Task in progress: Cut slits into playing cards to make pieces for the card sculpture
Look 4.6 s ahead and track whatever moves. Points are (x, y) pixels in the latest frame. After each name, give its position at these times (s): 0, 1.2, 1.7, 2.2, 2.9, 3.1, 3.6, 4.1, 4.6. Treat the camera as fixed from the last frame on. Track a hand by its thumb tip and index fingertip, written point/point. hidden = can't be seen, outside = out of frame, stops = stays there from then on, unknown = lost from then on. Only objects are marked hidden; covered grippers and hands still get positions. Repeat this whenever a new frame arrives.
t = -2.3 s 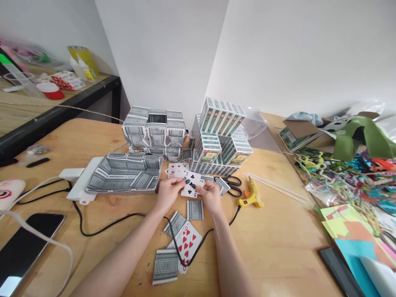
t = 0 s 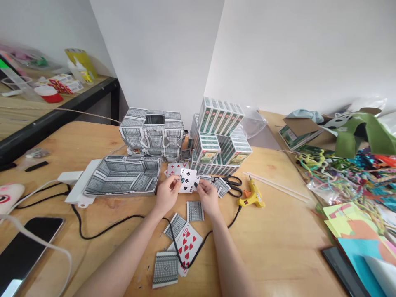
left hand: (181, 182)/(181, 182) (186, 188)/(187, 190) (186, 190)/(190, 189) (188, 192)/(191, 190) (187, 191)/(188, 190) (186, 189)/(186, 189) (187, 190)/(187, 190) (186, 189)/(186, 188) (184, 185)/(181, 187)
right hand: (196, 185)/(193, 182) (200, 186)/(198, 185) (201, 185)/(199, 180) (202, 186)/(199, 187) (200, 187)/(196, 186) (198, 187)/(195, 185) (199, 187)/(197, 185) (198, 187)/(196, 184) (200, 182)/(198, 188)

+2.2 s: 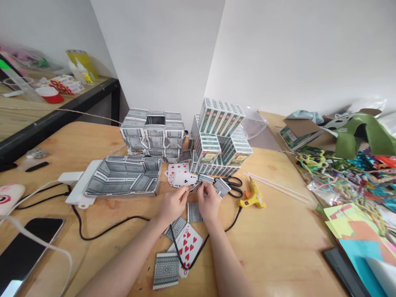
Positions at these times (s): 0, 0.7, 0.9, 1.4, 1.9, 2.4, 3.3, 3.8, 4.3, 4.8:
stacked cut club-suit playing card pieces: (194, 186) (194, 184) (193, 183) (193, 182) (192, 181) (189, 183) (183, 192) (177, 190) (187, 186) (188, 188)
left hand: (188, 193)/(191, 191) (188, 191)/(189, 191) (186, 190)/(187, 190) (187, 190)/(187, 191) (187, 190)/(186, 189) (184, 186)/(182, 188) (191, 189)/(191, 185) (184, 185)/(183, 183) (182, 183)/(183, 173) (183, 185)/(185, 173)
right hand: (202, 187)/(199, 188) (200, 187)/(196, 187) (198, 188)/(196, 185) (199, 188)/(197, 186) (199, 188)/(196, 184) (201, 183)/(198, 189) (191, 190)/(190, 198) (184, 197)/(177, 194) (193, 189)/(192, 189) (195, 190)/(197, 175)

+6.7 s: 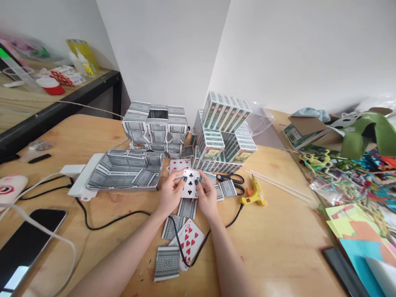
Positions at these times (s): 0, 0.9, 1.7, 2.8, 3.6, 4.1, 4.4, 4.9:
stacked cut club-suit playing card pieces: (191, 184) (190, 187) (190, 188) (190, 191) (188, 193) (187, 188) stops
left hand: (186, 181)/(185, 171) (186, 183)/(186, 177) (185, 182)/(186, 176) (185, 183)/(187, 180) (183, 184)/(187, 184) (186, 180)/(188, 177) (186, 180)/(187, 182) (186, 183)/(187, 186)
right hand: (198, 183)/(198, 171) (198, 182)/(198, 180) (198, 182)/(198, 180) (199, 184)/(198, 182) (195, 182)/(195, 185) (195, 183)/(197, 184) (193, 184)/(195, 186) (191, 185)/(191, 189)

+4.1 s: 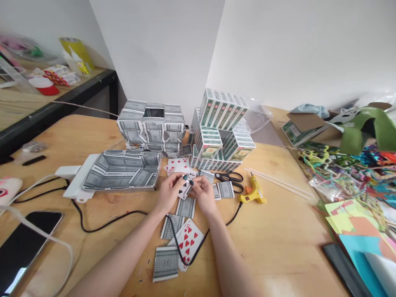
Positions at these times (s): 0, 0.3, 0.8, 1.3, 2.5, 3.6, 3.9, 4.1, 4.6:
stacked cut club-suit playing card pieces: (185, 187) (184, 188) (185, 188) (184, 189) (184, 186) (187, 183) (188, 184) (188, 184) (188, 179)
left hand: (184, 180)/(186, 177) (184, 180)/(185, 181) (184, 183)/(185, 185) (183, 181)/(184, 182) (182, 179)/(184, 177) (182, 184)/(186, 185) (183, 185)/(187, 183) (182, 183)/(187, 183) (186, 182)/(184, 177)
right hand: (193, 182)/(195, 183) (190, 183)/(193, 185) (189, 185)/(189, 188) (189, 190)/(188, 187) (190, 185)/(189, 182) (195, 184)/(191, 181) (197, 185)/(191, 185) (196, 185)/(192, 186) (199, 179)/(197, 177)

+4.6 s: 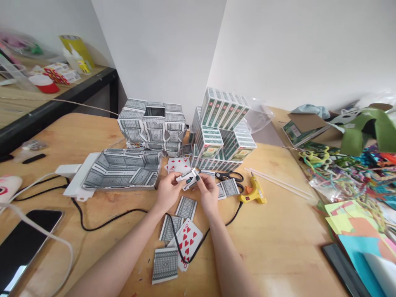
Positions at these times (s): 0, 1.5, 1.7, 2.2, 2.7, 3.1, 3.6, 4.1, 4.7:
stacked cut club-suit playing card pieces: (189, 178) (187, 181) (186, 183) (186, 187) (184, 190) (183, 192) (185, 185) stops
left hand: (187, 181)/(185, 177) (183, 179)/(186, 178) (180, 180)/(185, 177) (178, 183)/(186, 180) (176, 184)/(183, 182) (176, 186)/(183, 189) (182, 179)/(184, 179) (184, 179)/(186, 179) (186, 180)/(189, 182)
right hand: (200, 178)/(197, 176) (192, 183)/(194, 177) (192, 181)/(194, 183) (193, 183)/(193, 183) (190, 184)/(192, 185) (192, 187)/(189, 184) (192, 183)/(193, 184) (187, 185)/(187, 185) (190, 184)/(188, 186)

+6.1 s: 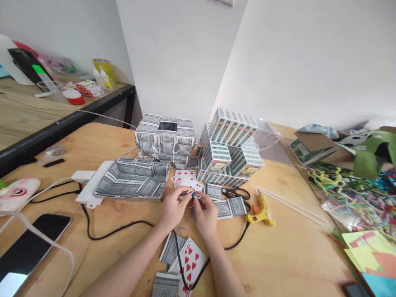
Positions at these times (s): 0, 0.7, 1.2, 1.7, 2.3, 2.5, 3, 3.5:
stacked cut club-suit playing card pieces: (190, 196) (190, 198) (190, 197) (196, 197) (197, 197) (196, 200) (197, 200) (197, 194)
right hand: (196, 199)/(196, 193) (198, 199)/(194, 198) (197, 202)/(194, 193) (205, 194)/(203, 194) (207, 196)/(204, 196) (205, 198)/(201, 197) (206, 197)/(201, 196) (202, 195)/(204, 190)

